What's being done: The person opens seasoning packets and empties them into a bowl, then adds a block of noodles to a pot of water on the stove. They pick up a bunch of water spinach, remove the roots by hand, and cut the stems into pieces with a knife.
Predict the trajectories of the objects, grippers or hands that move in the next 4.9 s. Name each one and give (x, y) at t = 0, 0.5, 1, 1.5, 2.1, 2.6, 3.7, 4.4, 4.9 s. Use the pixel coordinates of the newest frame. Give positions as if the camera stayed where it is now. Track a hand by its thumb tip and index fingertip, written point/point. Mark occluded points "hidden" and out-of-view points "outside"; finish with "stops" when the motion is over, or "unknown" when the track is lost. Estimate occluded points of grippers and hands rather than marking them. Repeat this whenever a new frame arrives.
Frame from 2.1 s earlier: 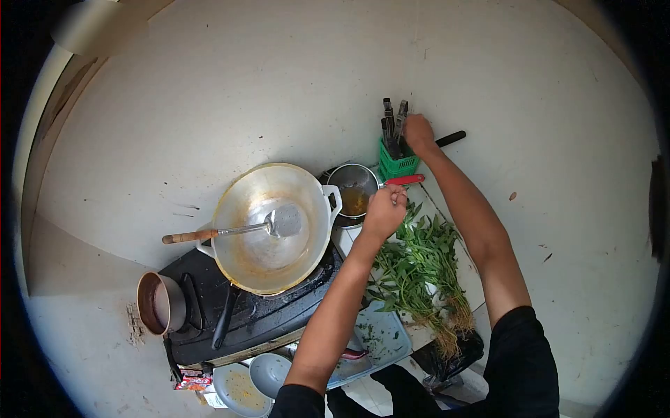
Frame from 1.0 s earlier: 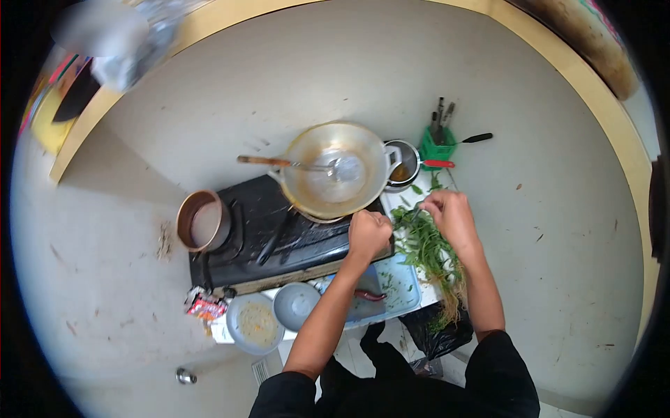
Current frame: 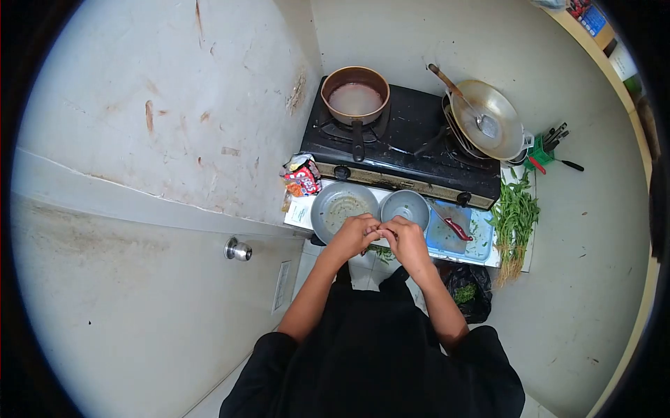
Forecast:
metal fork: hidden hidden (328, 213) (327, 219) (332, 223) stops
metal spoon: (432, 211) (350, 229) (359, 220) (360, 228) (367, 228) stops
left hand: (381, 233)/(379, 228) (348, 227)/(349, 220) (325, 219)/(324, 214) (321, 238)/(319, 231) (325, 242)/(323, 240) (319, 240)/(318, 238) (299, 211)/(295, 213) (295, 216)/(290, 216) (296, 212)/(288, 211)
right hand: (384, 230)/(383, 226) (353, 229)/(351, 224) (362, 237)/(361, 231) (362, 249)/(363, 243) (367, 248)/(367, 247) (367, 246)/(362, 248) (372, 251)/(368, 253) stops

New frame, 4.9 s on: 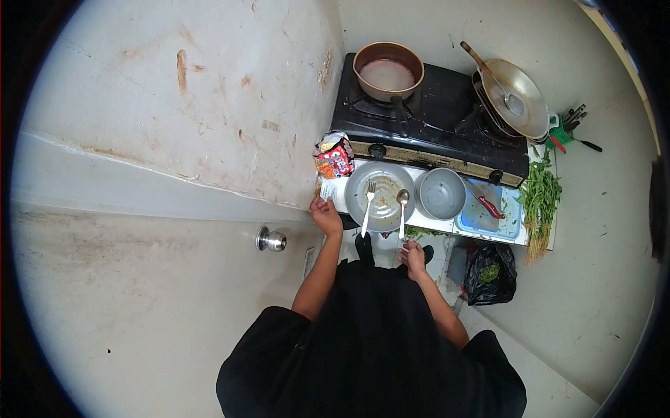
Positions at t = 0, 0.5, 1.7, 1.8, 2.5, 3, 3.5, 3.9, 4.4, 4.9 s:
white and silver seasoning powder packet: (328, 192) (343, 198) (323, 182) (324, 181) (326, 185) (323, 187) (323, 182) (321, 186) (362, 200) (397, 200)
clear packet of oil and brown sauce: (318, 190) (318, 190) hidden hidden (336, 192) (341, 197) stops
left hand: (329, 195)/(319, 194) (345, 205)/(340, 200) (325, 185)/(317, 182) (323, 184)/(318, 184) (343, 188)/(339, 190) (325, 192)/(319, 195) (323, 186)/(319, 187) (319, 189)/(317, 192) (363, 202)/(359, 201) (391, 202)/(389, 199)
right hand: (410, 237)/(406, 239) (409, 238)/(405, 241) (413, 241)/(408, 244) (413, 241)/(409, 244) (413, 242)/(410, 244) (413, 243)/(410, 245) (420, 246)/(417, 248) (428, 242)/(427, 242) (406, 213)/(407, 209) (400, 205)/(397, 198)

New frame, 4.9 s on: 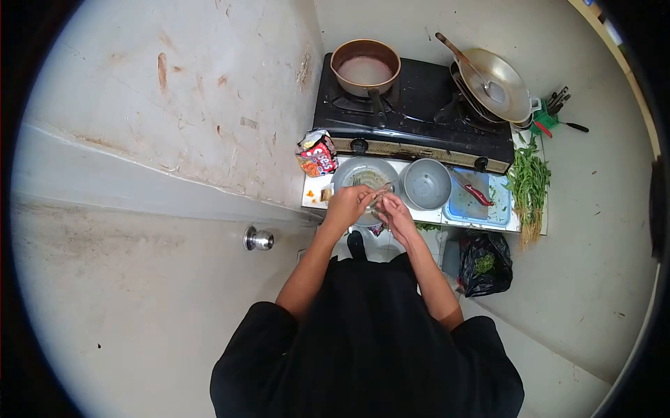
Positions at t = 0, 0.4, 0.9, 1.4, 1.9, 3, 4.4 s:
white and silver seasoning powder packet: (380, 191) (382, 183) (389, 178) (378, 174) stops
left hand: (373, 193)/(371, 190) (375, 183)/(373, 181) (375, 177)/(374, 178) (378, 170)/(377, 155) (371, 173)/(372, 168) stops
right hand: (385, 197)/(381, 191) (387, 187)/(382, 182) (391, 181)/(389, 183) (387, 177)/(389, 176) (384, 175)/(384, 173) stops

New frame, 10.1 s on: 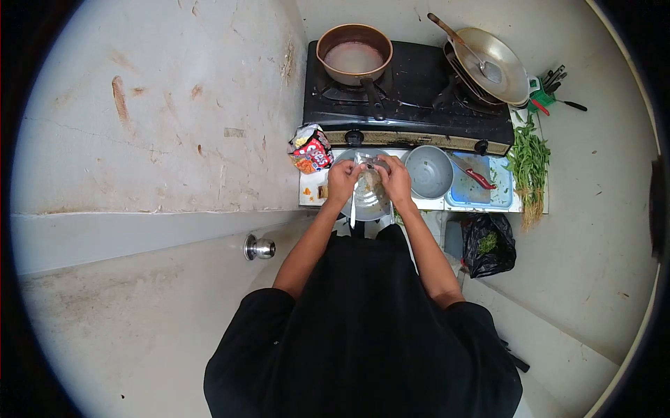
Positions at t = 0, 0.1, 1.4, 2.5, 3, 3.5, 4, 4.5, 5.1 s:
white and silver seasoning powder packet: (365, 162) (366, 162) (372, 172) (319, 183) (312, 182) stops
clear packet of oil and brown sauce: (321, 191) (321, 191) (321, 191) (321, 191) (321, 191) (325, 190) (325, 187) (352, 174) (381, 176)
left hand: (363, 165)/(358, 167) (362, 165)/(357, 166) (367, 173)/(363, 171) (312, 189)/(316, 191) (320, 201)/(315, 194) (323, 197)/(319, 190) (321, 189)/(320, 184) (345, 182)/(343, 176) (375, 182)/(374, 178)
right hand: (377, 164)/(380, 155) (377, 164)/(380, 153) (384, 170)/(385, 167) (375, 169)/(376, 163) (373, 172)/(375, 166) (376, 171)/(377, 165) (375, 172)/(376, 166) (374, 174)/(375, 169) (391, 178)/(387, 179)

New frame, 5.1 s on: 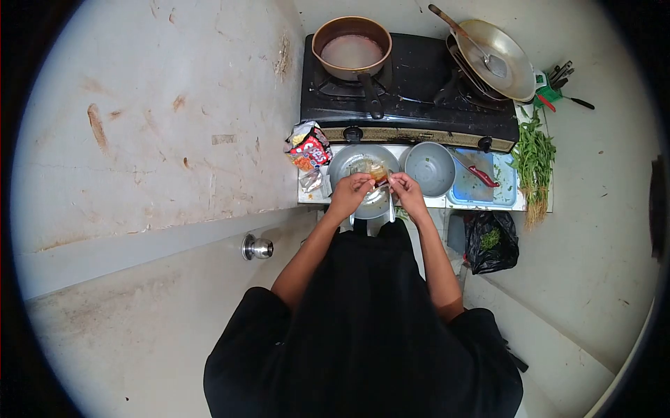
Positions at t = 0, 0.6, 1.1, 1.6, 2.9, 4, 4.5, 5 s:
left hand: (374, 180)/(373, 177) (381, 193)/(384, 195) (379, 186)/(382, 189) (379, 185)/(380, 189) (376, 186)/(378, 188) (370, 193)/(374, 200) (363, 189)/(373, 194) (364, 184)/(371, 190)

